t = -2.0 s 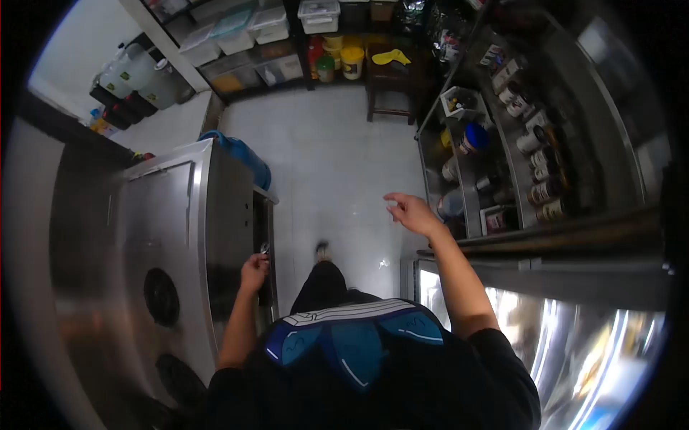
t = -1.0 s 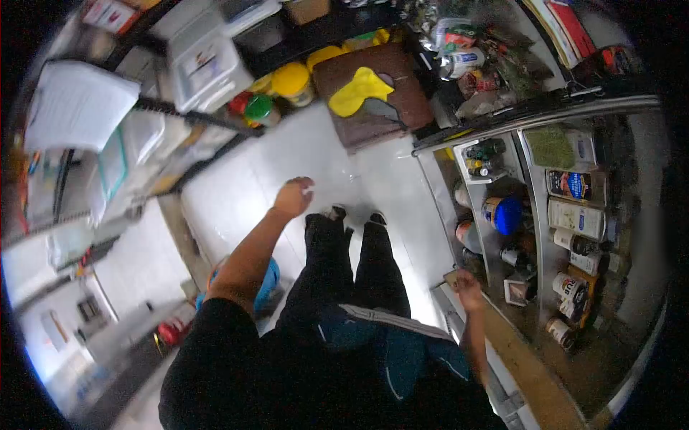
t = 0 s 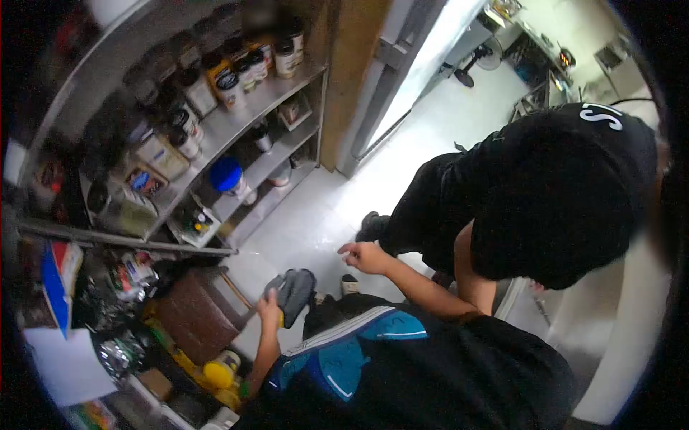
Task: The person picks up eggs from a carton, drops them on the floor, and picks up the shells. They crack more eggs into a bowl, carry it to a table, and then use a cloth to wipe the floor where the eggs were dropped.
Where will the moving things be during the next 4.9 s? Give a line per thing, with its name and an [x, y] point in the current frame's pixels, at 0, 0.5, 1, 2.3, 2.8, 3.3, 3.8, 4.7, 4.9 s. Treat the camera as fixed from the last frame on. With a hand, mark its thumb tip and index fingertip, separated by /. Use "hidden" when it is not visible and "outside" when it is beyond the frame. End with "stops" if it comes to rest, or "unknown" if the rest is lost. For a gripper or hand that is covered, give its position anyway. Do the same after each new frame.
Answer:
yellow and gray cloth: [291, 293] [302, 239] [389, 234] [535, 91] [543, 83] [531, 89] [510, 116] [482, 115] [483, 110]
left hand: [273, 288]/[271, 291] [306, 234]/[300, 224] [386, 230]/[396, 226] [506, 76]/[505, 78] [506, 64]/[504, 65] [502, 60]/[501, 62] [490, 71]/[489, 74] [487, 68]/[490, 72] [486, 67]/[490, 71]
right hand: [346, 259]/[343, 252] [380, 284]/[376, 271] [406, 299]/[416, 278] [529, 90]/[532, 91] [537, 81]/[539, 82] [530, 88]/[531, 91] [511, 116]/[512, 120] [479, 111]/[482, 115] [479, 106]/[481, 110]

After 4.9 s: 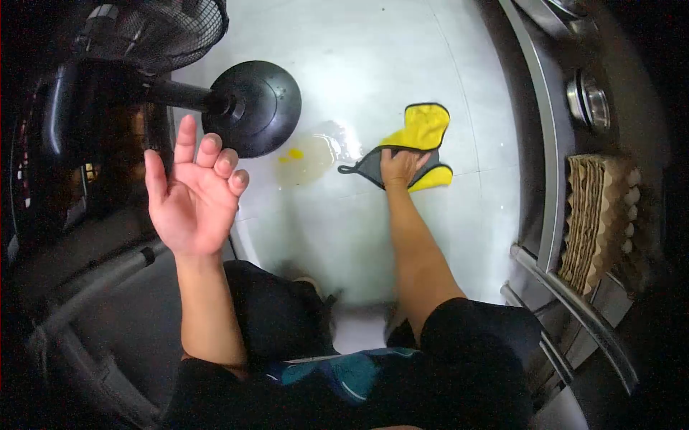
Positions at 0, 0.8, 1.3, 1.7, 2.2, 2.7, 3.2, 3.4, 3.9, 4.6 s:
yellow and gray cloth: [408, 150] [368, 141] [306, 159] [282, 160] [288, 158] [290, 162] [298, 179] [302, 186] [288, 157] [297, 185]
left hand: [148, 154]/[192, 114] [336, 164]/[333, 167] [254, 178]/[257, 183] [281, 182]/[271, 157] [295, 197]/[282, 156] [299, 189]/[282, 148] [301, 186]/[291, 164] [301, 189]/[297, 172] [284, 174]/[280, 154] [289, 187]/[289, 178]
right hand: [385, 146]/[403, 142] [349, 147]/[364, 134] [291, 164]/[310, 151] [284, 150]/[279, 120] [315, 173]/[289, 130] [316, 174]/[289, 138] [315, 178]/[303, 161] [318, 181]/[305, 166] [296, 164]/[290, 138] [302, 188]/[299, 172]

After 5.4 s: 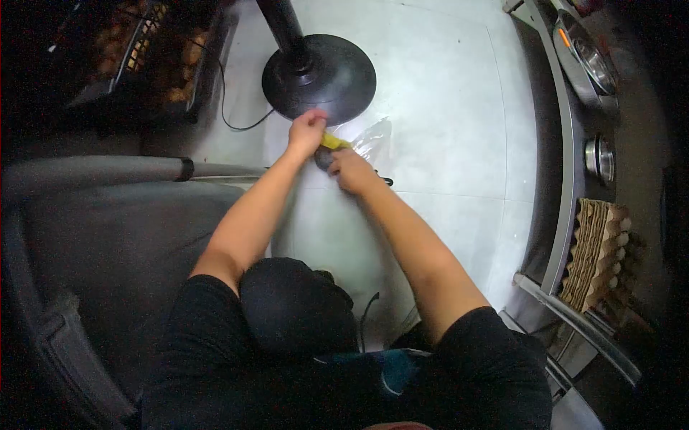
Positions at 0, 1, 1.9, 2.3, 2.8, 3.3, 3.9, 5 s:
yellow and gray cloth: [336, 155] [372, 163] [361, 168] [391, 128] [389, 173] [364, 161] [358, 142] [335, 143]
left hand: [323, 121]/[326, 117] [352, 198]/[356, 147] [350, 158]/[350, 152] [337, 141]/[337, 134] [332, 139]/[333, 133] [330, 135]/[332, 131] [321, 128]/[324, 123] [297, 73]/[272, 68]
right hand: [339, 174]/[333, 173] [389, 193]/[369, 150] [362, 185]/[358, 164] [393, 139]/[394, 119] [387, 184]/[397, 156] [366, 170]/[359, 156] [347, 160]/[345, 138] [341, 151]/[332, 134]

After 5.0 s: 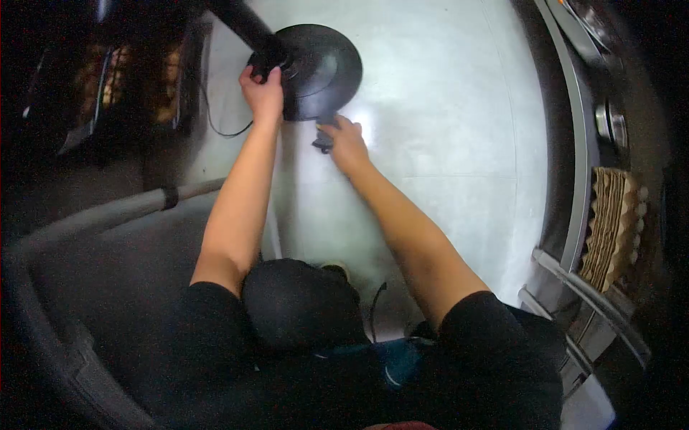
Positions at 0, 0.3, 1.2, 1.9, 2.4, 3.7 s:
yellow and gray cloth: [327, 134] [319, 182] [444, 307] hidden hidden hidden
left hand: [276, 71]/[250, 70] [280, 89]/[270, 85] [349, 257]/[343, 249] unknown
right hand: [334, 142]/[323, 126] [319, 178]/[311, 166] [440, 308]/[432, 294] unknown

